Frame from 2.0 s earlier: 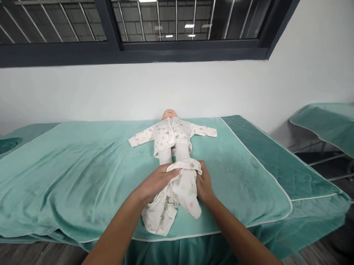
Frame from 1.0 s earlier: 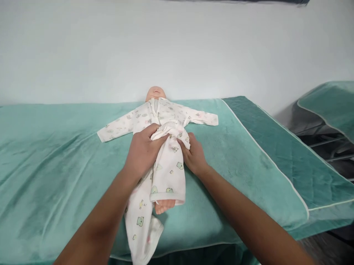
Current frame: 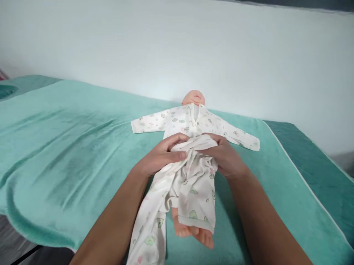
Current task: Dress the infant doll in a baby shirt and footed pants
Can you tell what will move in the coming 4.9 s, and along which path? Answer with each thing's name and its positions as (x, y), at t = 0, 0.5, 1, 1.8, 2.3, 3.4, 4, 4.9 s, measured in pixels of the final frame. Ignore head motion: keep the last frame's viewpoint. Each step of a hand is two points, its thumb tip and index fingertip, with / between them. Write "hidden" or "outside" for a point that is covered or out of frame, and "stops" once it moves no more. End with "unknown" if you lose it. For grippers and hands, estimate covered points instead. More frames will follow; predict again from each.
white printed baby pants: (180, 184) (174, 184) (176, 189) (186, 183) (182, 183) (182, 213) (174, 198) (178, 191)
left hand: (190, 152)/(189, 146) (182, 137)/(175, 141) (193, 157)/(192, 152) (187, 152)/(189, 150) (181, 157)/(183, 151) (164, 228)/(163, 229) (152, 166)/(152, 167) (156, 180)/(153, 195)
right hand: (191, 148)/(191, 145) (187, 168)/(184, 159) (197, 137)/(187, 133) (193, 147)/(183, 141) (183, 163)/(176, 156) (186, 190)/(188, 187) (177, 191)/(177, 182) (182, 169)/(182, 171)

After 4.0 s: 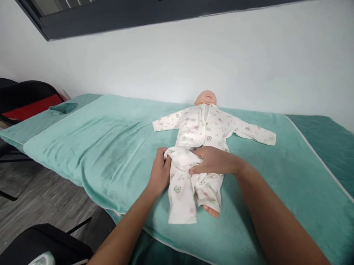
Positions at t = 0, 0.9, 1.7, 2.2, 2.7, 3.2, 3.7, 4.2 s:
white printed baby pants: (189, 183) (192, 177) stops
left hand: (171, 153)/(171, 155) (174, 164)/(172, 176) (180, 128)/(179, 128) (193, 141)/(195, 135) (161, 116)/(164, 120) (155, 128)/(155, 130) (150, 129)/(151, 130) (160, 131)/(162, 128)
right hand: (191, 171)/(191, 166) (195, 155)/(194, 157) (197, 150)/(201, 152) (204, 144)/(208, 139) (220, 128)/(222, 133) (265, 130)/(267, 122) (277, 161)/(268, 154) (265, 155)/(262, 153)

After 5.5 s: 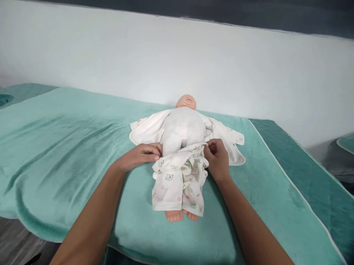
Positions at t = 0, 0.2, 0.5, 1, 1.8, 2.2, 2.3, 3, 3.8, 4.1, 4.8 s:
white printed baby pants: (180, 180) (179, 178) (179, 177) (179, 177) (185, 172) (183, 174) (183, 174) (184, 176) (184, 172) stops
infant doll: (184, 135) (184, 135) (184, 135) (184, 135) (184, 135) (184, 135) (184, 135) (184, 135) (187, 125) stops
left hand: (161, 158)/(158, 162) (161, 163)/(156, 162) (160, 153)/(152, 155) (159, 144)/(157, 151) (177, 128)/(171, 134) (167, 133)/(162, 141) (167, 133)/(162, 141) (165, 157)/(168, 140) (168, 136)/(170, 129) (168, 133)/(168, 130) (171, 133)/(172, 129)
right hand: (204, 145)/(206, 147) (202, 144)/(206, 153) (203, 144)/(212, 155) (204, 145)/(204, 148) (205, 144)/(207, 152) (200, 148)/(209, 156) (201, 149)/(210, 156) (203, 143)/(204, 146) (198, 144)/(196, 137) (195, 143)/(194, 130) (200, 139)/(196, 130)

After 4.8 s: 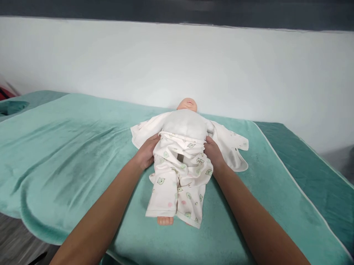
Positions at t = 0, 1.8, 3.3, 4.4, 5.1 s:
infant doll: (185, 129) (183, 129) (179, 119) stops
left hand: (169, 138)/(171, 133) (169, 138)/(172, 133) (162, 125)/(164, 128) (168, 132)/(164, 133) (168, 127)/(164, 130)
right hand: (199, 145)/(195, 135) (193, 140)/(193, 132) (204, 134)/(204, 133) (202, 134)/(200, 134) (199, 131)/(200, 136)

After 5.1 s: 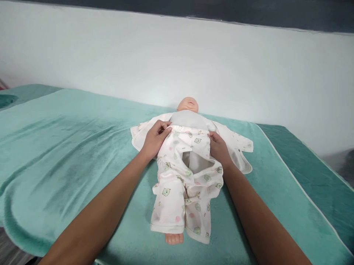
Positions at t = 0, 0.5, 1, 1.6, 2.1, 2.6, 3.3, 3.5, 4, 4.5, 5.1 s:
white printed baby pants: (186, 179) (186, 177) (185, 179) (185, 173) stops
left hand: (171, 127)/(167, 131) (170, 121)/(167, 124) (177, 121)/(174, 123) (180, 115)/(177, 118) (178, 111)/(176, 113) (175, 118)/(183, 114) (170, 123)/(173, 123) (170, 122)/(173, 123) (168, 126)/(172, 125) stops
right hand: (205, 133)/(205, 138) (208, 128)/(207, 134) (201, 129)/(206, 132) (200, 120)/(201, 124) (201, 116)/(205, 120) (199, 126)/(192, 119) (184, 134)/(177, 130) (182, 132)/(176, 134) (198, 121)/(191, 125) (185, 136)/(188, 134) (188, 137)/(186, 129)

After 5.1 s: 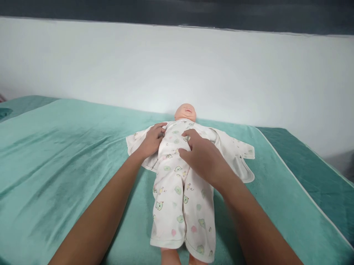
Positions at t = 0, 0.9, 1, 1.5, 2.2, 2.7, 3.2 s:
white printed baby pants: (184, 188) (184, 187) (184, 187) (184, 187) (185, 180) (184, 183) (184, 184)
left hand: (165, 137)/(169, 135) (165, 131)/(167, 135) (165, 131)/(167, 135) (167, 128)/(167, 133) (172, 121)/(168, 124) (170, 135)/(174, 124) (166, 143)/(170, 137)
right hand: (185, 149)/(183, 139) (192, 138)/(190, 139) (192, 138)/(192, 143) (201, 128)/(199, 126) (193, 120)/(198, 126) (201, 131)/(194, 126) (204, 143)/(201, 145)

